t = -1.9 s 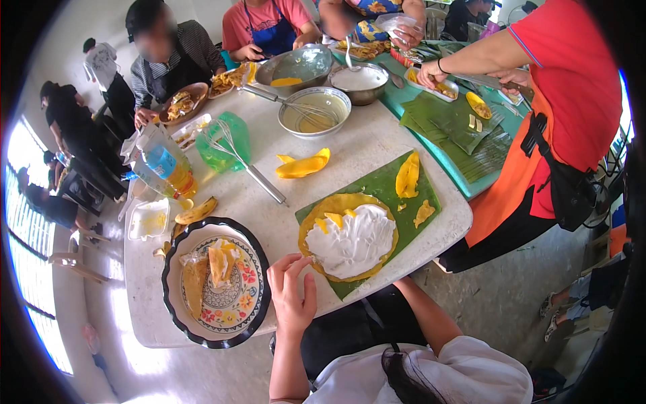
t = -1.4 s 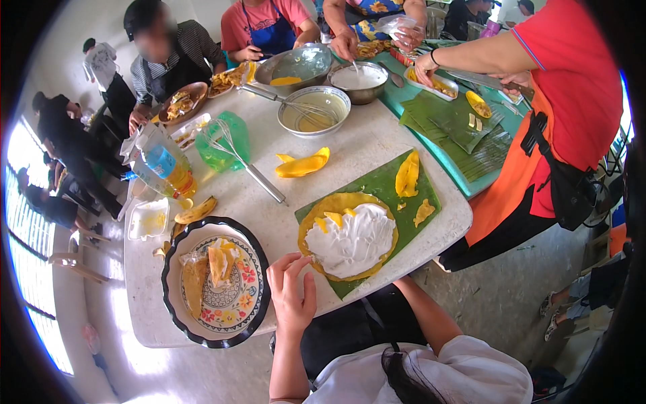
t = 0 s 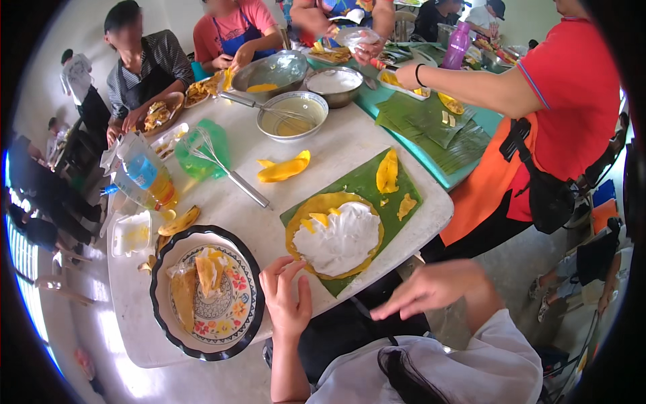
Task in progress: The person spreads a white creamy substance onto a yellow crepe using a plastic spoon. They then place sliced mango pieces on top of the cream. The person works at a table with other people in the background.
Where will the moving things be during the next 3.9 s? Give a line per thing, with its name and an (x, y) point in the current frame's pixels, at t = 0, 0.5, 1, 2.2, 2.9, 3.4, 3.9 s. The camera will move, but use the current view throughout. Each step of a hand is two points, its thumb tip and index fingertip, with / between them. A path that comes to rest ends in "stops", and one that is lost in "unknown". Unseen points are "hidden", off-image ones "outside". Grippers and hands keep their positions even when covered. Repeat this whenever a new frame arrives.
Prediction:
right hand: (402, 319)/(379, 320) (362, 106)/(380, 83) (373, 102)/(386, 78) (444, 208)/(438, 200) (435, 195)/(437, 192) (426, 196)/(432, 193) (432, 193)/(428, 193)

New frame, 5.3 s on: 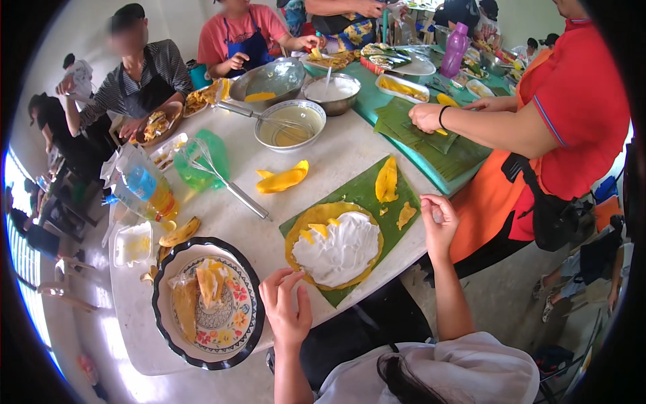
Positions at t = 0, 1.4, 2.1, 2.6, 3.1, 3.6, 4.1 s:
large steel cleaver: hidden (149, 131) (149, 131) (149, 131) (186, 159) (184, 161) (287, 241)
right hand: (422, 202)/(423, 196) (319, 199)/(309, 197) (376, 230)/(371, 226) (422, 236)/(415, 235) (432, 243)/(426, 242) (435, 247)/(428, 247) (402, 246)/(391, 229)

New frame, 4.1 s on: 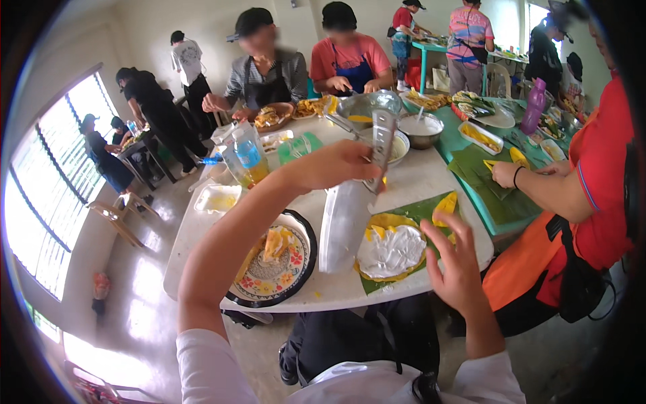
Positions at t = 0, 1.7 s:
large steel cleaver: (348, 215) (472, 231)
left hand: (381, 173)/(381, 176) (370, 305)/(367, 294)
right hand: (431, 250)/(423, 226) (478, 274)/(483, 260)

